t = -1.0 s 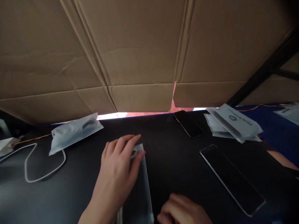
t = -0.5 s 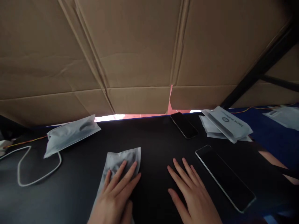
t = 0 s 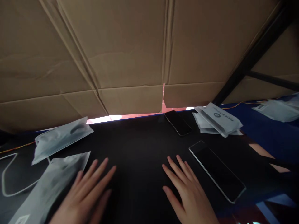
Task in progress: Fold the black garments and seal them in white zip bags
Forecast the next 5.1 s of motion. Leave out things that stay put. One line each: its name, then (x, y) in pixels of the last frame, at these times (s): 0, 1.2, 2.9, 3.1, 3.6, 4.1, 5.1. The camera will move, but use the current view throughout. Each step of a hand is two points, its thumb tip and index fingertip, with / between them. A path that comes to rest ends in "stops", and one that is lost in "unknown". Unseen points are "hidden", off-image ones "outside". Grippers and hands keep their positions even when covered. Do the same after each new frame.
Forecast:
translucent white zip bag with barcode label: (49, 190) (124, 173) (148, 191) (146, 191) (100, 194) (62, 191) (62, 191)
black garment: (52, 187) (127, 171) (151, 189) (149, 189) (161, 178) (164, 173) (160, 187)
right hand: (166, 185)/(162, 165) (167, 186)/(163, 166) (169, 193)/(163, 183) (163, 202)/(159, 175) (176, 173)/(171, 172) (175, 176)/(186, 183) (196, 175)/(197, 165)

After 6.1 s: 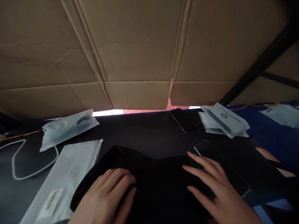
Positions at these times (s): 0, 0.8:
black garment: (152, 188) (148, 172)
left hand: (128, 192)/(133, 186) (142, 167)/(137, 142)
right hand: (194, 184)/(188, 172) (163, 170)/(159, 150)

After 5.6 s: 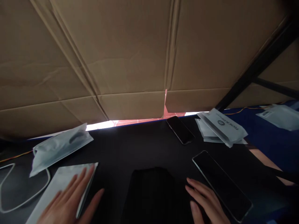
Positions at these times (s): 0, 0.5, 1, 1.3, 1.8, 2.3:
translucent white zip bag with barcode label: hidden hidden (119, 186) (118, 179) (121, 175) (129, 174)
black garment: (150, 196) (150, 193) (150, 188) (151, 190) (151, 187) (151, 183)

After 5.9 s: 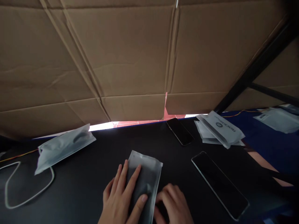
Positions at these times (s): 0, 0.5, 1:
left hand: (137, 193)/(139, 168) (132, 195)/(133, 170) (139, 179)/(142, 159)

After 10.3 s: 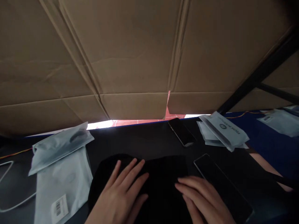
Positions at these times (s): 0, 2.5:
black garment: (152, 188) (146, 195)
left hand: (138, 194)/(148, 174) (150, 212)/(156, 185)
right hand: (185, 189)/(171, 179) (179, 197)/(168, 181)

